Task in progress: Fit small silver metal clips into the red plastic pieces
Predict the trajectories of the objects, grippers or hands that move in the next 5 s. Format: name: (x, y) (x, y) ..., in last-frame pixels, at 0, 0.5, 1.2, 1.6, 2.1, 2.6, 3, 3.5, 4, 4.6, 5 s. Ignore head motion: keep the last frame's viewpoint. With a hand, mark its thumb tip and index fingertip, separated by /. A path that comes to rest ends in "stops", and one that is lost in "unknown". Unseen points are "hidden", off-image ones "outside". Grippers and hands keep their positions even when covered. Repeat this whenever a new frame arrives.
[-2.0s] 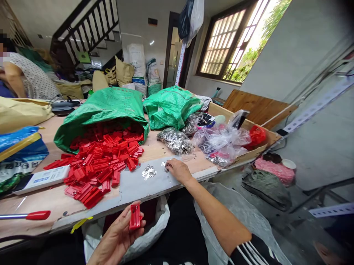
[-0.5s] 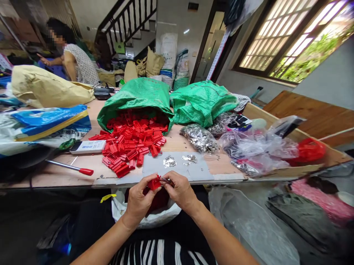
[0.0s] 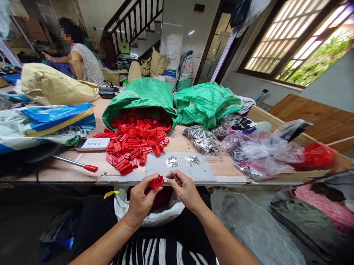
red plastic piece: (157, 182) (159, 191) (157, 193) (151, 185) (150, 184) (150, 178) (153, 177) (154, 179) (155, 181) (152, 174) (152, 174)
small yellow-handled pick tool: (175, 178) (172, 183) (169, 189) (171, 179) (174, 169) (176, 160) (167, 177) (169, 175) (167, 180) (162, 178) (161, 179)
small silver metal clip: hidden hidden hidden hidden hidden (170, 164) (160, 178) (161, 184) hidden hidden hidden
left hand: (159, 187)/(158, 176) (162, 193)/(164, 183) (159, 197)/(157, 187) (154, 188)/(151, 180) (153, 187)/(151, 179) (151, 180)/(148, 168) (154, 180)/(153, 166) (153, 178)/(153, 168) (160, 186)/(155, 175) (155, 179)/(158, 167) (154, 179)/(158, 167)
right hand: (168, 180)/(167, 180) (163, 188)/(169, 185) (165, 196)/(165, 190) (173, 164)/(172, 164) (168, 164)/(169, 164) (173, 163)/(172, 163) (158, 182)/(161, 177) (162, 177)/(165, 179) (159, 184)/(162, 180) (163, 179)/(160, 177) (163, 180)/(159, 178)

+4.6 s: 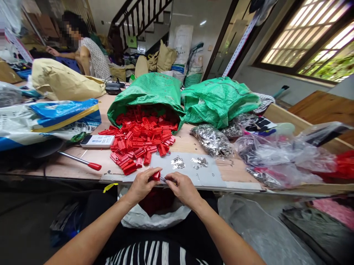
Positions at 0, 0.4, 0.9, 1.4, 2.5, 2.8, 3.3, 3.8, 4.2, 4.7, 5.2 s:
red plastic piece: (156, 176) (156, 176) (156, 175) (155, 177) (157, 192) (154, 197) hidden hidden hidden hidden hidden
red plastic piece: (162, 150) (162, 150) (162, 150) (162, 150) (162, 150) (162, 150) (162, 150) (155, 190) (156, 195) (155, 193) (159, 188)
small yellow-handled pick tool: (166, 180) (166, 181) (164, 181) (166, 178) hidden hidden hidden (163, 185) (171, 185) (181, 185) (192, 185)
small silver metal clip: hidden hidden hidden hidden hidden hidden hidden hidden hidden (202, 166) (179, 183)
left hand: (159, 181)/(162, 169) (159, 181)/(163, 169) (158, 181)/(163, 170) (158, 182)/(161, 173) (153, 183)/(158, 185) (155, 194)/(154, 192) (151, 195)/(150, 193) (159, 199)/(158, 184) (161, 200)/(158, 192) (159, 199)/(157, 187) (163, 195)/(161, 180)
right hand: (168, 181)/(164, 180) (167, 182)/(163, 180) (167, 182)/(162, 182) (167, 180)/(163, 177) (165, 189)/(159, 190) (170, 174)/(165, 173) (165, 156)/(161, 153) (156, 190)/(159, 193) (201, 170)/(199, 167) (205, 168)/(203, 169) (184, 184)/(182, 183)

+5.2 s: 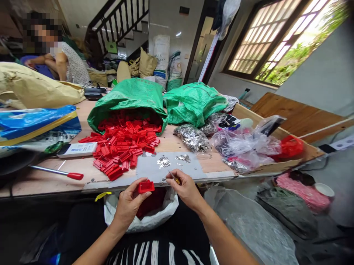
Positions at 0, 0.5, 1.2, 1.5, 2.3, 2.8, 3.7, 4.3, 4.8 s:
red plastic piece: (146, 187) (143, 189) (144, 189) (145, 191) (148, 196) (148, 199) (145, 190) stops
small yellow-handled pick tool: (175, 179) (156, 186) (167, 181) (162, 183) (161, 186) (160, 189) hidden hidden hidden
small silver metal clip: (164, 179) (150, 184) hidden hidden hidden hidden hidden hidden hidden
left hand: (150, 192)/(147, 179) (148, 192)/(147, 181) (147, 193)/(145, 181) (148, 195)/(147, 183) (151, 200)/(151, 189) (150, 205)/(151, 192) (147, 193)/(145, 185) stops
right hand: (168, 178)/(167, 179) (154, 188)/(151, 189) (159, 183)/(158, 183) (153, 188)/(157, 187) (152, 196)/(156, 189) (153, 199)/(157, 191) (165, 167)/(164, 167) (162, 165)/(161, 165) (167, 160)/(165, 159)

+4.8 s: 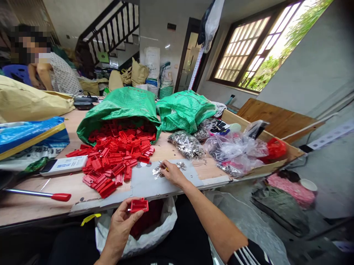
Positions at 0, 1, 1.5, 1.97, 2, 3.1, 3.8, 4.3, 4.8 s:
red plastic piece: (139, 205) (139, 192) (139, 191) (138, 189) (138, 189) (139, 190) (134, 195) (138, 205) hidden
small yellow-handled pick tool: hidden (154, 187) (158, 189) (156, 190) (156, 190) (148, 193) hidden hidden hidden
small silver metal clip: hidden (148, 191) (147, 199) hidden hidden hidden hidden hidden hidden
left hand: (142, 209)/(139, 199) (140, 192)/(138, 178) (139, 192)/(140, 178) (142, 194)/(141, 184) (142, 194)/(142, 184) (143, 195)/(144, 185) (141, 197)/(138, 188) (135, 197)/(141, 197) (141, 204)/(141, 204)
right hand: (163, 170)/(160, 168) (149, 192)/(149, 195) (149, 197)/(149, 190) (154, 193)/(149, 189) (153, 194)/(149, 190) (151, 193)/(146, 194) (154, 199)/(148, 196) (148, 209)/(140, 199) (149, 189)/(143, 191)

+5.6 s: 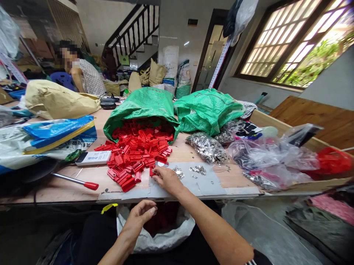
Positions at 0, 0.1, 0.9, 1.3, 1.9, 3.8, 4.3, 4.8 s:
red plastic piece: (152, 172) (153, 176) (158, 205) (157, 200) (157, 202) hidden (157, 202) (158, 205)
small silver metal clip: hidden hidden hidden (192, 175) (164, 199) hidden hidden hidden
left hand: (155, 206)/(155, 205) (152, 200)/(154, 198) (158, 206)/(154, 198) (160, 205)/(151, 195) (162, 210)/(159, 195) unknown
right hand: (154, 177)/(153, 174) (156, 182)/(155, 181) (196, 177)/(195, 176) (193, 174)/(193, 173) (167, 201)/(166, 202) unknown

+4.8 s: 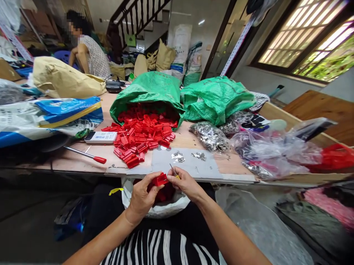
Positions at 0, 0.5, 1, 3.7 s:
red plastic piece: (160, 180) (163, 185) (164, 186) hidden
small yellow-handled pick tool: (176, 174) (175, 178) (177, 182) hidden
left hand: (161, 184)/(161, 173) (164, 187)/(168, 178) (165, 191)/(167, 181) unknown
right hand: (167, 175)/(170, 177) (167, 183)/(172, 181) (172, 187)/(171, 182) unknown

